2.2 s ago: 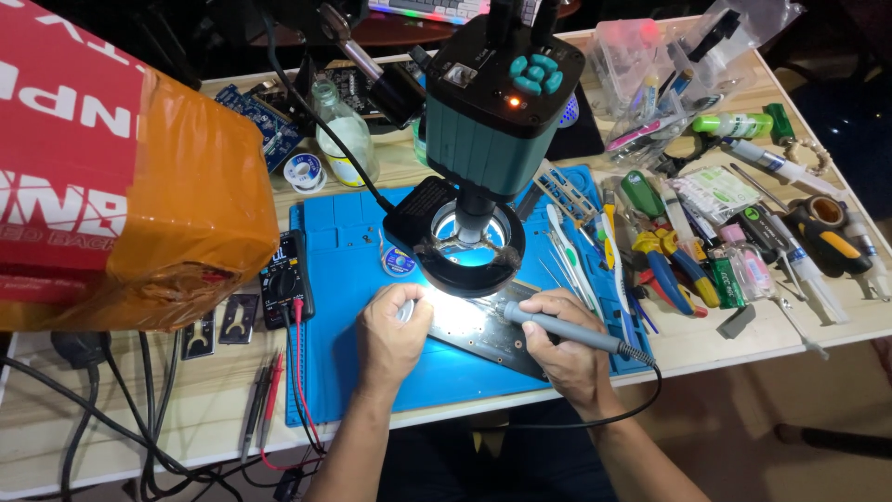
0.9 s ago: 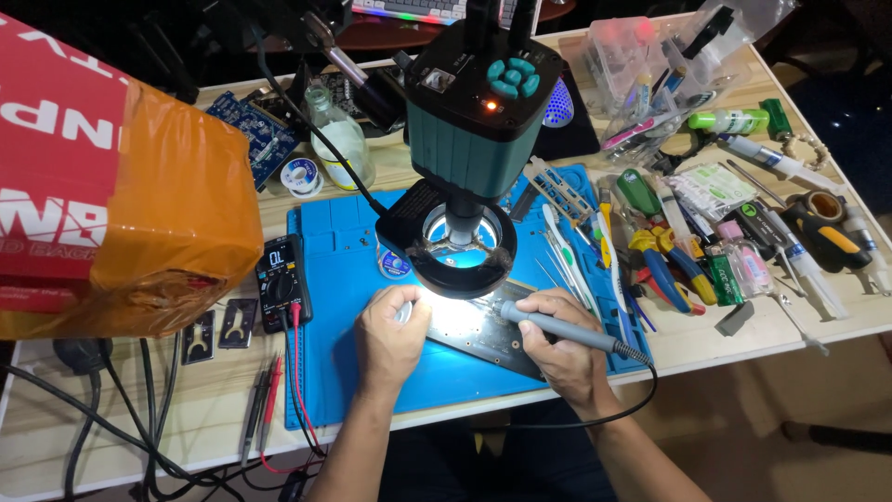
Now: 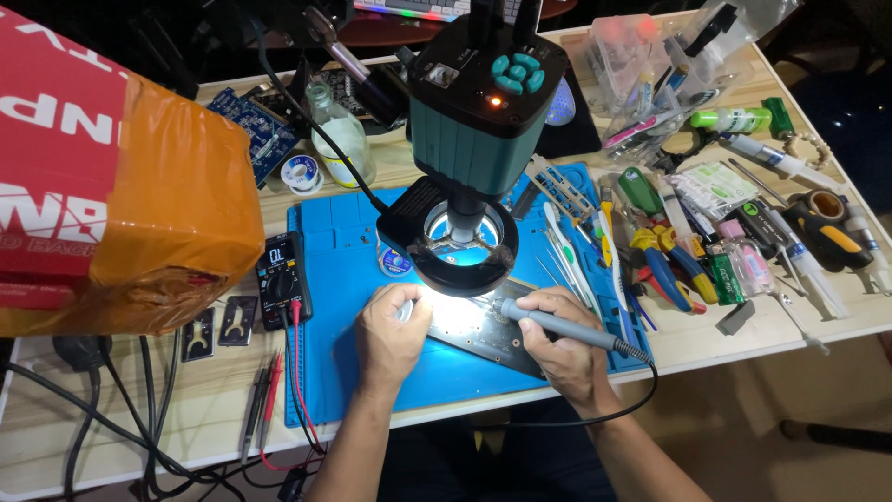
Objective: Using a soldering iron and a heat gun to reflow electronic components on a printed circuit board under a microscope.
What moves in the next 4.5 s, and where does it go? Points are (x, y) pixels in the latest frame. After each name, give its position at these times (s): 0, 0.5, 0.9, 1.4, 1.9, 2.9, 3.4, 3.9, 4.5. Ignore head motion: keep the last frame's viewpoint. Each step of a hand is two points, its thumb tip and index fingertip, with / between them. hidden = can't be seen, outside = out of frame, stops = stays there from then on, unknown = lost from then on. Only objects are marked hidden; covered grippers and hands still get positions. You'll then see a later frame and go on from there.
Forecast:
grey soldering iron: (555, 323) (558, 317) (525, 346) (523, 342) (555, 295) (533, 373) (537, 367) stops
black circuit board: (484, 325) (484, 325) (478, 319) (479, 305) (513, 285) (482, 327) (490, 319) (498, 318) (491, 309)
white solder wire spool: (404, 310) (386, 306) (378, 303) (359, 307) (363, 313) stops
left hand: (421, 301)/(425, 299) (403, 292)/(402, 291) (403, 293)/(385, 288) (386, 313)/(394, 292) (439, 319)/(441, 313) (442, 310)/(450, 315) (435, 330)/(445, 321) (438, 329)/(444, 312) (433, 317)/(433, 282)
right hand: (525, 313)/(520, 302) (534, 309)/(532, 285) (492, 369)/(497, 321) (502, 342)/(495, 329) (537, 284)/(532, 277) (522, 385)/(505, 378) (518, 384)/(512, 365) (527, 377)/(523, 347) (522, 355)/(521, 342)

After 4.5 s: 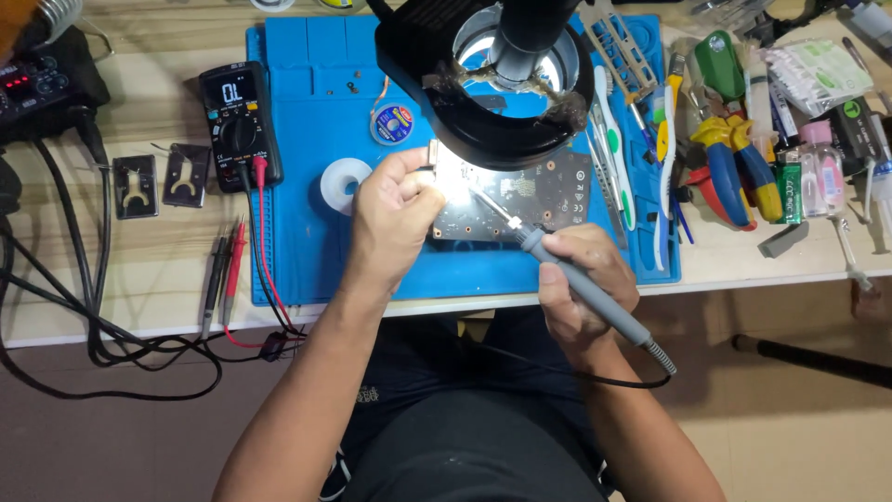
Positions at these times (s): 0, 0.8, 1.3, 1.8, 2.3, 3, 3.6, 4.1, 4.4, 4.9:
grey soldering iron: (571, 276) (558, 277) (554, 275) (553, 275) (555, 275) (559, 274) (559, 274) (557, 275) (557, 273) (561, 281)

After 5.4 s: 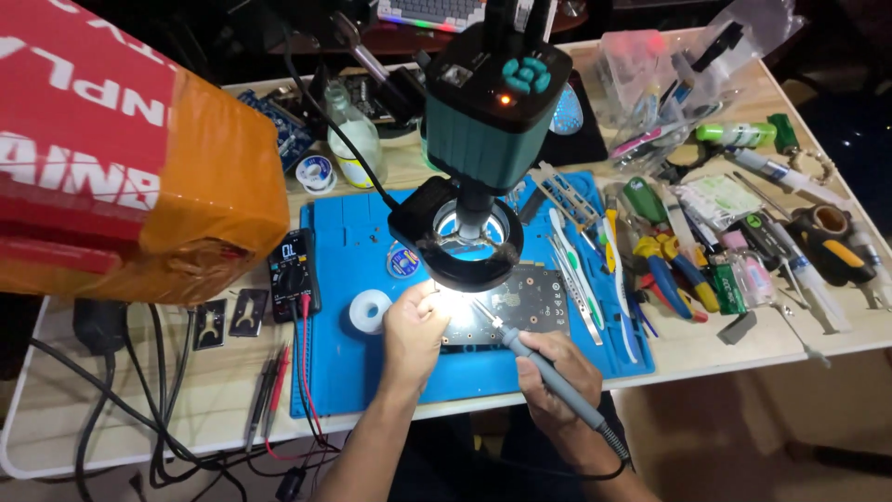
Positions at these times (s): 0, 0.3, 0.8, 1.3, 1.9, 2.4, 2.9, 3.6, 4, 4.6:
white solder wire spool: (371, 311) (371, 311) (371, 311) (371, 311) (371, 311) (371, 311) (371, 311) (382, 312) (453, 386) (471, 383)
left hand: (447, 312)/(449, 276) (448, 309)/(446, 272) (446, 309)/(446, 271) (443, 308)/(429, 274) (442, 308)/(429, 275) (443, 308)/(428, 275) (444, 314)/(442, 306) (384, 319)/(381, 282) (479, 370)/(469, 374) (483, 371)/(484, 378)
right hand: (523, 357)/(523, 337) (526, 356)/(527, 333) (524, 355)/(527, 330) (523, 355)/(526, 330) (522, 353)/(527, 330) (522, 353)/(528, 328) (526, 347)/(531, 327) (521, 354)/(527, 331) (517, 369)/(524, 326) (517, 371)/(523, 356)

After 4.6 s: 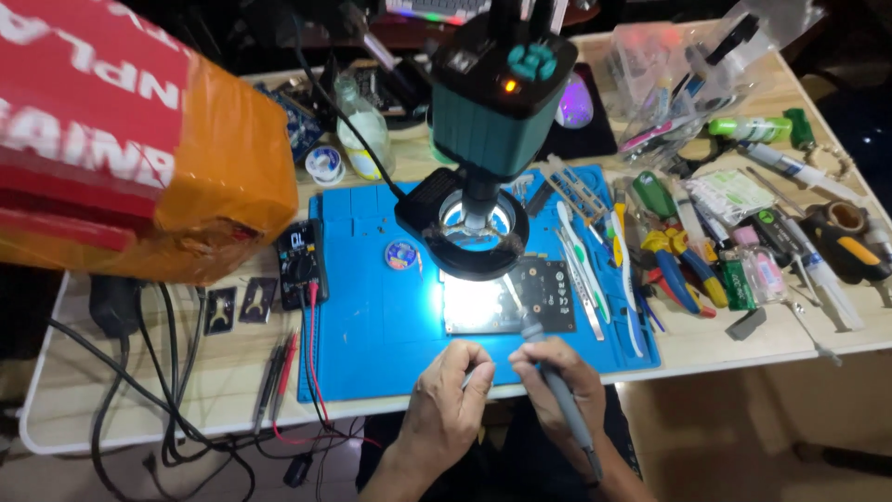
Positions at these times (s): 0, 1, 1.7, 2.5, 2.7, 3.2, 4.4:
grey soldering iron: (551, 376) (553, 321) (561, 312) stops
white solder wire spool: (471, 376) (422, 302) stops
left hand: (483, 365)/(484, 372) (437, 286)/(438, 287) (433, 289)/(438, 289) (430, 299)/(435, 297) stops
right hand: (518, 365)/(523, 351) (539, 311)/(532, 284) (534, 296)/(527, 291) (530, 302)/(517, 291) stops

